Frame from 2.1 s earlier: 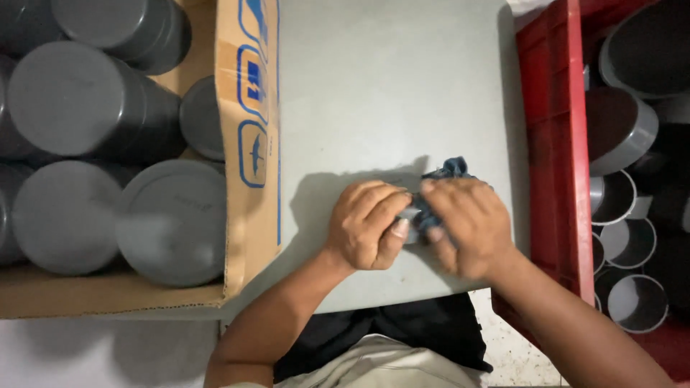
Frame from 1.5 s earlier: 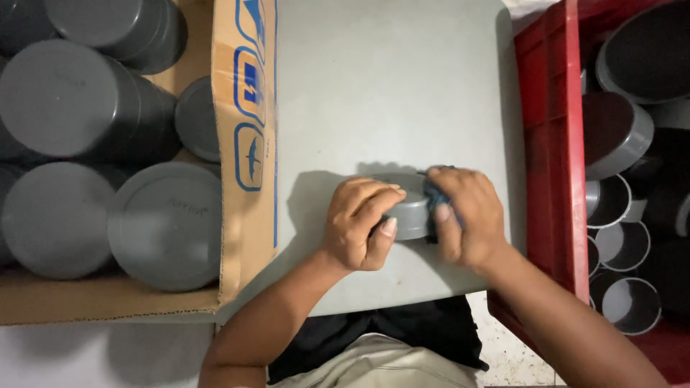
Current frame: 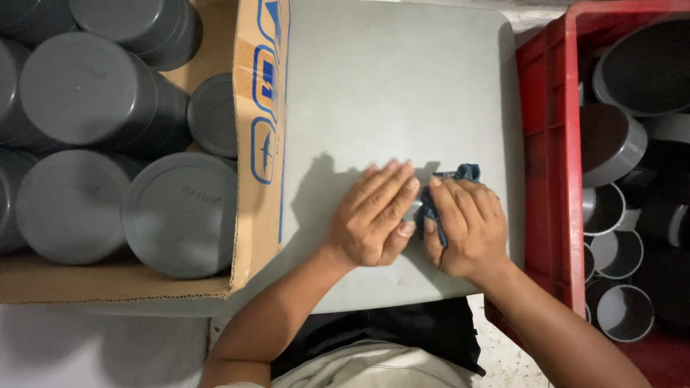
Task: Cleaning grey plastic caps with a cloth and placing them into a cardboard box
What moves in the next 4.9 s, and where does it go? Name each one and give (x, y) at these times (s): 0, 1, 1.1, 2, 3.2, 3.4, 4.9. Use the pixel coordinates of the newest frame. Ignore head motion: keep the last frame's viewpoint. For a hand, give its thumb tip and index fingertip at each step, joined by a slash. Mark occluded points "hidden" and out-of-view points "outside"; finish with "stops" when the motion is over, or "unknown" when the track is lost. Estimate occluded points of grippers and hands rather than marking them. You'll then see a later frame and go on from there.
grey plastic cap: (408, 208) (412, 206) (413, 206) (396, 198) (394, 196) (392, 188) (391, 178)
dark blue cloth: (442, 200) (448, 191) (448, 191) (438, 177) (431, 194) (434, 201) (434, 211)
left hand: (410, 228)/(420, 180) (416, 219)/(429, 177) (422, 225)/(434, 180) (416, 256)/(422, 188) (396, 242)/(398, 177) (397, 230)/(394, 175) (389, 231)/(399, 193)
right hand: (426, 221)/(429, 178) (425, 215)/(432, 174) (428, 218)/(431, 174) (420, 191)/(418, 174) (404, 238)/(405, 194) (423, 258)/(401, 202) (415, 226)/(400, 199)

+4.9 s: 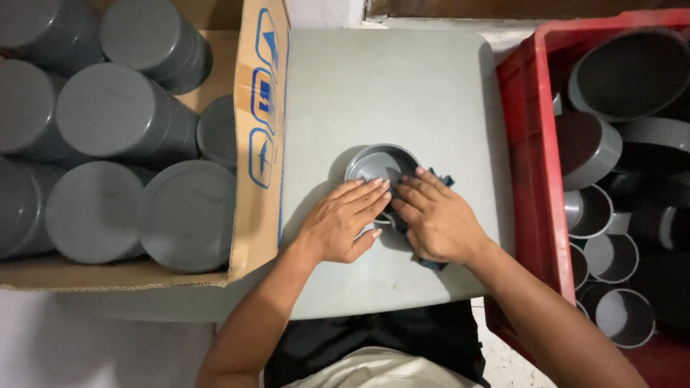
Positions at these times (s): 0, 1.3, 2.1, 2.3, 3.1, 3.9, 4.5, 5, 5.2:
grey plastic cap: (384, 183) (397, 191) (389, 188) (392, 184) (391, 187) (384, 180) stops
dark blue cloth: (425, 213) (433, 215) (431, 219) (427, 214) (437, 218) (422, 214) (419, 212) (406, 200) (403, 206)
left hand: (383, 232)/(392, 196) (389, 232)/(390, 182) (383, 233)/(389, 193) (387, 223)/(390, 189) (387, 227)/(392, 197) (388, 220)/(386, 194) (383, 215)/(385, 193) (390, 220)/(387, 208) (390, 220)/(385, 207)
right hand: (407, 227)/(392, 203) (387, 230)/(399, 205) (400, 224)/(396, 208) (395, 225)/(393, 207) (408, 219)/(397, 195) (398, 219)/(390, 192) (395, 222)/(386, 199) (398, 207)/(409, 186) (396, 218)/(394, 177)

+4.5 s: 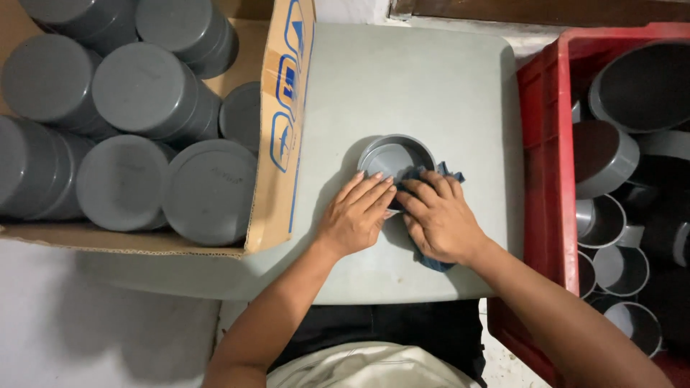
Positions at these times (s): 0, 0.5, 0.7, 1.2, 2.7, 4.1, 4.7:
dark blue cloth: (429, 210) (417, 197) (413, 202) (417, 215) (405, 203) (408, 196) (413, 188)
left hand: (393, 211)/(396, 189) (400, 216)/(398, 204) (399, 216)/(396, 204) (400, 220)/(402, 194) (388, 218)/(386, 186) (393, 211)/(391, 179) (396, 210)/(396, 189)
right hand: (404, 218)/(398, 195) (409, 203)/(421, 184) (406, 214)/(407, 174) (397, 227)/(398, 183) (399, 216)/(392, 190) (411, 204)/(401, 181) (405, 206)/(400, 182)

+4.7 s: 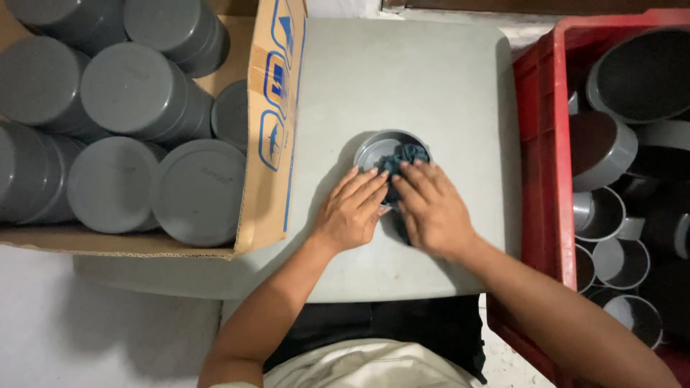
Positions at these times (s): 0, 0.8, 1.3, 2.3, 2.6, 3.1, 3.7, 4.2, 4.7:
grey plastic cap: (392, 168) (390, 173) (392, 178) (394, 178) (395, 175) (396, 177) (390, 182) (391, 176) (392, 174)
dark blue cloth: (406, 183) (404, 192) (403, 198) (404, 202) (405, 194) (406, 196) (403, 199) (398, 196) (399, 193)
left hand: (390, 206)/(390, 184) (388, 216)/(386, 182) (391, 223)/(386, 182) (389, 221)/(388, 189) (395, 218)/(390, 194) (398, 221)/(390, 191) (394, 233)/(389, 192) (395, 221)/(384, 173) (393, 217)/(382, 174)

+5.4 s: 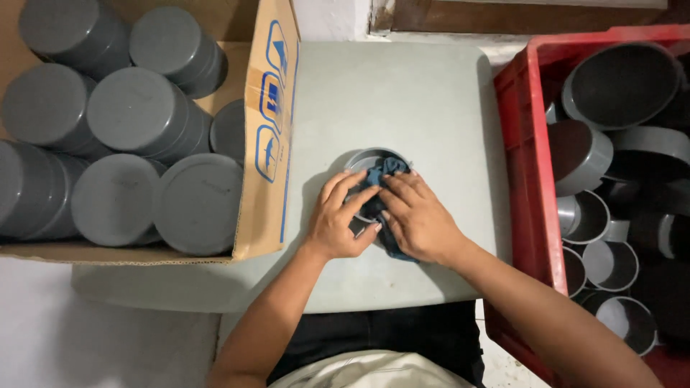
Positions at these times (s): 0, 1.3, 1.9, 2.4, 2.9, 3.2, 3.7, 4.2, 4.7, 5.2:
grey plastic cap: (378, 185) (380, 194) (383, 188) (385, 189) (384, 189) (386, 189) (388, 193) (393, 192) (379, 181) (369, 179)
dark blue cloth: (387, 199) (384, 200) (387, 197) (386, 194) (387, 204) (384, 194) (391, 195) (389, 212) (414, 210) (414, 201)
left hand: (383, 226)/(377, 187) (383, 242)/(378, 192) (386, 235)/(381, 186) (384, 230)/(378, 188) (384, 229)/(378, 187) (375, 227)/(377, 182) (377, 233)/(381, 186) (374, 233)/(384, 185) (377, 219)/(371, 187) (366, 215)/(351, 186)
right hand: (383, 214)/(378, 192) (383, 221)/(377, 201) (390, 209)/(384, 190) (389, 212)/(383, 191) (393, 207)/(387, 201) (378, 225)/(385, 198) (385, 218)/(393, 202) (388, 216)/(401, 222) (398, 229)/(421, 226) (395, 215)/(422, 196)

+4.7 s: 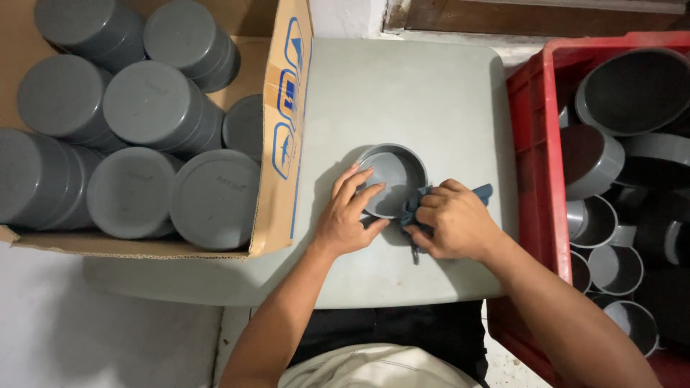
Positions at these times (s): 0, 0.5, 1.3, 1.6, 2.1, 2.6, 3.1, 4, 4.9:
grey plastic cap: (390, 181) (381, 179) (386, 192) (385, 192) (390, 188) (411, 167) outside outside outside
dark blue cloth: (426, 211) (428, 203) (443, 211) (443, 211) (443, 211) (443, 211) (443, 211) (443, 211) hidden
left hand: (386, 219)/(383, 187) (377, 214)/(363, 185) (402, 232)/(362, 174) (401, 236)/(370, 173) (412, 238)/(386, 175) (443, 228)/(409, 152) (454, 49)/outside outside (21, 97)/outside
right hand: (408, 229)/(431, 227) (407, 215)/(434, 197) (408, 195)/(408, 156) (403, 205)/(397, 171) (407, 206)/(396, 172) (439, 185)/(425, 140) outside outside outside

